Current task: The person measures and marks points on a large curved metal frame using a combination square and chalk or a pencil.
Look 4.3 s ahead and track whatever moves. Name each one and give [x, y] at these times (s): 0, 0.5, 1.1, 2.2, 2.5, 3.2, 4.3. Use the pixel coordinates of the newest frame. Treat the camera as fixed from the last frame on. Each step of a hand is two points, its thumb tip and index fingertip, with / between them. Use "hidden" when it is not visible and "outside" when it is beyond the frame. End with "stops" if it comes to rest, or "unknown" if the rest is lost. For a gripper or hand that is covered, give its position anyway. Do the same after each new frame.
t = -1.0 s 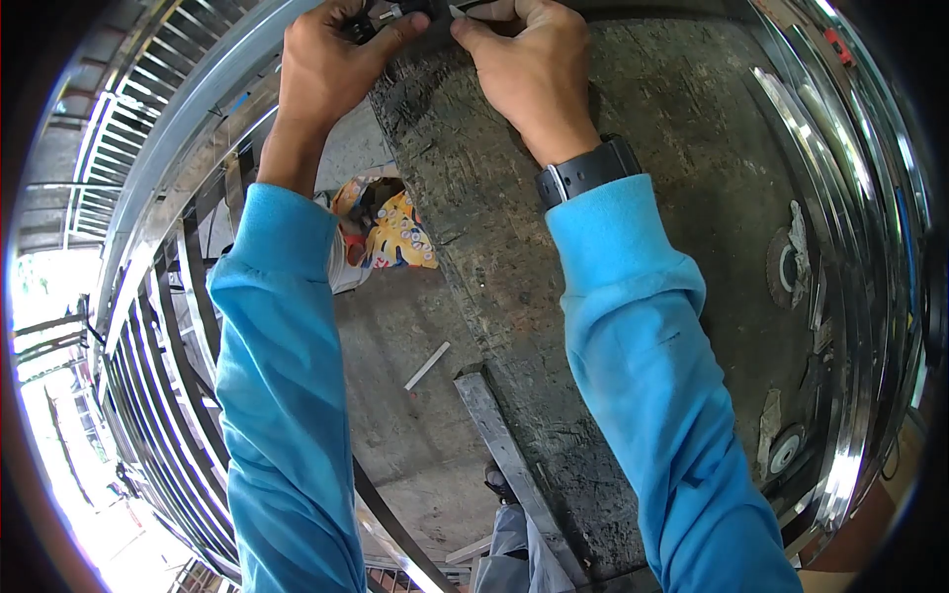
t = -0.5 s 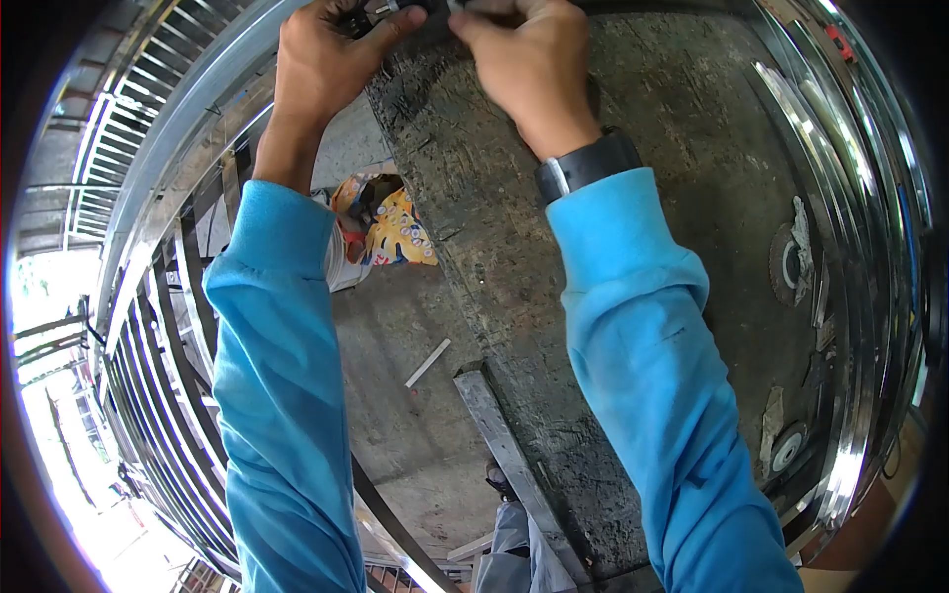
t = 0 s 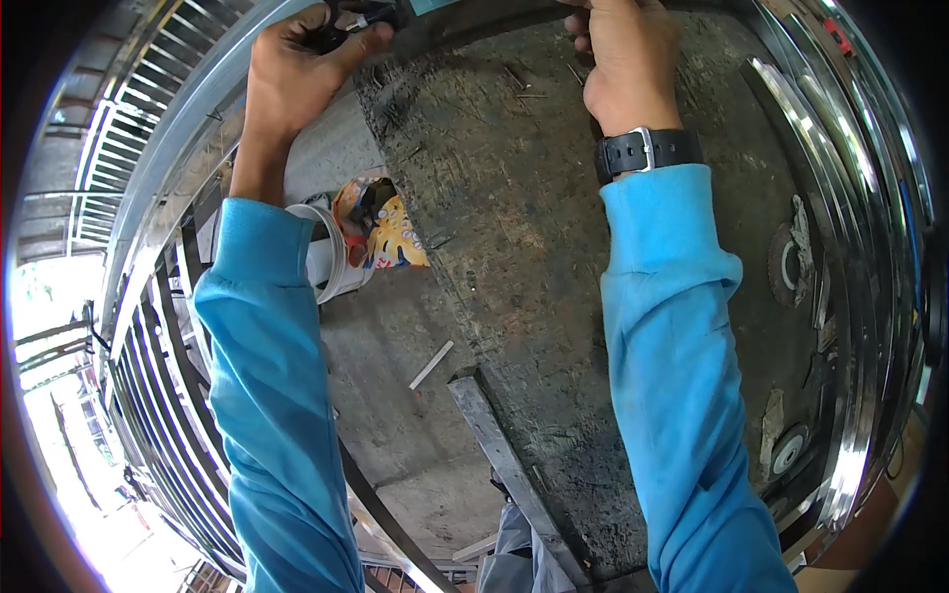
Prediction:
black combination square: [360, 18] [371, 21] [370, 20] [371, 17] outside outside outside
small white marking chalk: [443, 15] [447, 17] [441, 13] outside outside [478, 1] [480, 12]
left hand: [390, 30]/[357, 37] [404, 26]/[372, 25] [397, 24]/[362, 29] [396, 31]/[370, 30] [429, 18]/[393, 16] [440, 10]/[412, 5] [433, 11]/[397, 6]
right hand: outside [462, 18]/[479, 19] [454, 22]/[474, 22] outside outside [494, 5]/[510, 2] [492, 10]/[511, 14]

